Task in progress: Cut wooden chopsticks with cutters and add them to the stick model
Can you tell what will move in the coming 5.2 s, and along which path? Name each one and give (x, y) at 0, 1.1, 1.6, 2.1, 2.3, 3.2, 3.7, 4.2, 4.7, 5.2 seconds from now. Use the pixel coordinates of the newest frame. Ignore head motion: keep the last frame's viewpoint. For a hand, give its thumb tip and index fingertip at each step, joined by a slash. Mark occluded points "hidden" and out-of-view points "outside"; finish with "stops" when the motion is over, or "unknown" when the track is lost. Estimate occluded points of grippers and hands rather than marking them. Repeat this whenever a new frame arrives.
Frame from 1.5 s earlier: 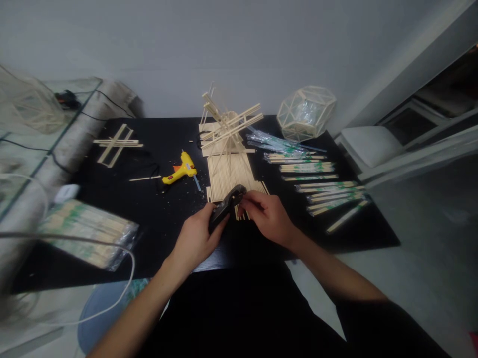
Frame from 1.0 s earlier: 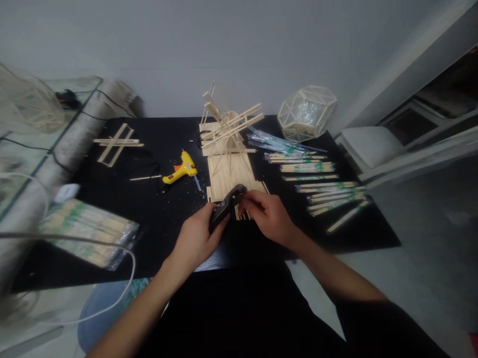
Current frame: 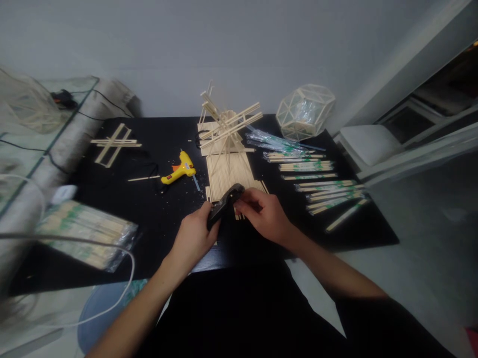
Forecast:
left hand: (217, 217)/(214, 220) (216, 220)/(214, 224) (218, 220)/(216, 223) (213, 224)/(212, 226) (214, 222)/(215, 224) (212, 222)/(212, 223) (213, 223)/(216, 222) (211, 225)/(212, 225) (205, 217)/(206, 215) (207, 216)/(207, 213)
right hand: (235, 201)/(235, 205) (236, 201)/(232, 208) (235, 203)/(238, 219) (236, 202)/(236, 216) (235, 203)/(237, 218) (237, 202)/(239, 217) (238, 202)/(239, 218) (239, 202)/(240, 218) (239, 206)/(232, 197) (238, 205)/(233, 198)

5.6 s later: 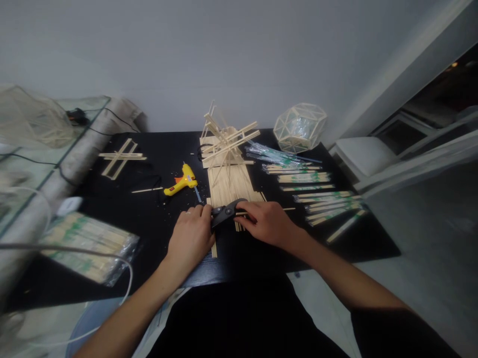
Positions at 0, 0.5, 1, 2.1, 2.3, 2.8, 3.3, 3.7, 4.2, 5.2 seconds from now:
black cutters: (226, 213) (226, 213) (224, 209) (222, 205) (223, 205) (223, 203) (213, 204) (205, 204) (213, 208) (134, 184)
bare wooden chopstick: (265, 211) (267, 210) (263, 210) (256, 210) (250, 209) (252, 201) (316, 136) (301, 178) (250, 207) (183, 200)
left hand: (208, 224)/(210, 218) (212, 224)/(212, 214) (209, 219)/(210, 199) (206, 218)/(206, 194) (206, 217)/(207, 194) (206, 216)/(206, 192) (204, 216)/(198, 194) (202, 216)/(202, 199) (225, 219)/(226, 224) (176, 195)/(171, 198)
right hand: (236, 218)/(235, 211) (243, 211)/(239, 211) (240, 208)/(238, 208) (235, 204)/(232, 205) (235, 205)/(234, 208) (242, 200)/(243, 203) (305, 140)/(303, 136) (300, 153)/(287, 160) (261, 184)/(251, 197) (253, 206)/(244, 198)

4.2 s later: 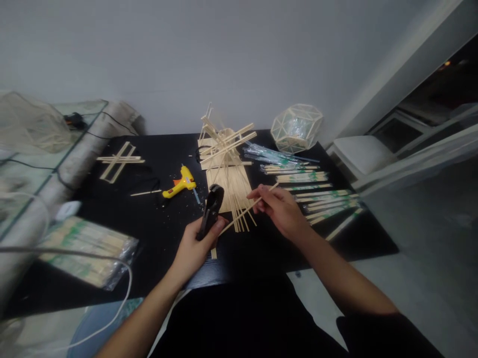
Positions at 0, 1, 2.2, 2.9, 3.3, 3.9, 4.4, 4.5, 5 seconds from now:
black cutters: (211, 210) (132, 188) (207, 182) (203, 198) (199, 201) (195, 200) (196, 200) (192, 200) (193, 214)
bare wooden chopstick: (249, 208) (182, 203) hidden (216, 204) (214, 204) (213, 206) stops
left hand: (224, 220)/(225, 225) (174, 198)/(169, 201) (216, 196)/(209, 191) (218, 209)/(212, 204) (218, 211)/(211, 206) (219, 210)/(210, 201) (218, 210)/(211, 206) (212, 210)/(208, 206) (187, 226)/(184, 210)
right hand: (259, 185)/(249, 198) (252, 206)/(243, 199) (216, 211)/(215, 211) (216, 216)/(219, 220) stops

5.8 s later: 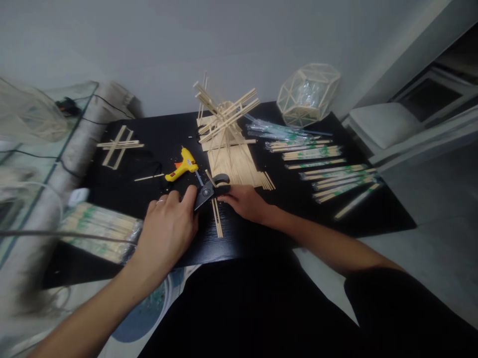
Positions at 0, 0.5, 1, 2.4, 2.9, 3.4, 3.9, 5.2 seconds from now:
black cutters: (207, 192) (205, 192) (185, 188) (214, 192) (219, 192) (221, 192) (221, 198) (196, 186)
bare wooden chopstick: (215, 189) (214, 187) (200, 185) (217, 185) (221, 188) (222, 187) (233, 199) (259, 192)
left hand: (190, 208)/(189, 197) (180, 209)/(187, 200) (180, 198)/(180, 191) (214, 199)/(207, 211) (217, 199)/(211, 214) (220, 201)/(215, 213) (220, 203)/(218, 218) (191, 187)/(198, 210)
right hand: (218, 197)/(214, 196) (218, 197)/(215, 198) (223, 192)/(220, 187) (229, 192)/(227, 203) (228, 193)/(232, 205) (231, 195)/(236, 207) (231, 198)/(235, 210) (251, 179)/(248, 177)

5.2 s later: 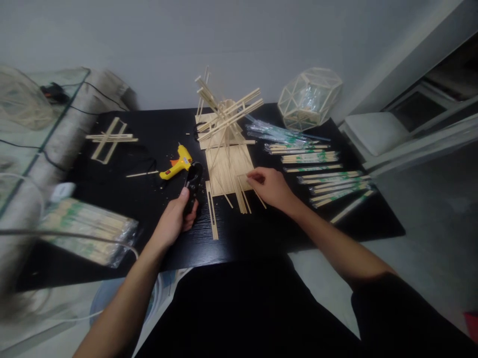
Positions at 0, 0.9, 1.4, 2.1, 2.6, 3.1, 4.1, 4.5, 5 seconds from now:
bare wooden chopstick: (257, 194) (248, 202) stops
plastic chopstick packet: (314, 168) (314, 168) (314, 168) (314, 168) (314, 168) (314, 168) (310, 171) (312, 147) (278, 190)
short wooden stick piece: hidden hidden hidden hidden (246, 170) (274, 171) hidden hidden hidden
right hand: (249, 180)/(246, 178) (244, 188)/(242, 184) (243, 186)/(240, 182) (250, 173)/(240, 174) (249, 170)/(240, 169) (272, 169)/(272, 172) (297, 170)/(294, 171) (315, 140)/(317, 127) (274, 187)/(272, 192)

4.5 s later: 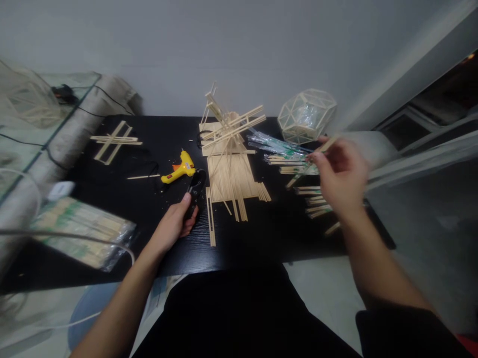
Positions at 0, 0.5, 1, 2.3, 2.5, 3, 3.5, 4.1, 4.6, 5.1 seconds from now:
black cutters: (195, 191) (195, 191) (195, 191) (162, 188) (157, 187) (168, 191) (176, 199) (190, 209) (203, 225) (206, 227)
plastic chopstick packet: (310, 161) (278, 199) (267, 197) (280, 141) (284, 143) stops
bare wooden chopstick: hidden hidden hidden hidden (216, 201) (217, 208) (212, 225) (227, 223) stops
bare wooden chopstick: hidden hidden hidden hidden (218, 200) (251, 197) (295, 172) (283, 196) (270, 223) (270, 225)
right hand: (312, 155)/(315, 143) (274, 196)/(271, 201) (263, 197)/(256, 194) (287, 149)/(287, 139) (267, 167)/(263, 163) (254, 200)/(254, 201) (294, 166)/(297, 169) (278, 173)/(274, 176) (252, 202)/(256, 208) (250, 204)/(254, 210)

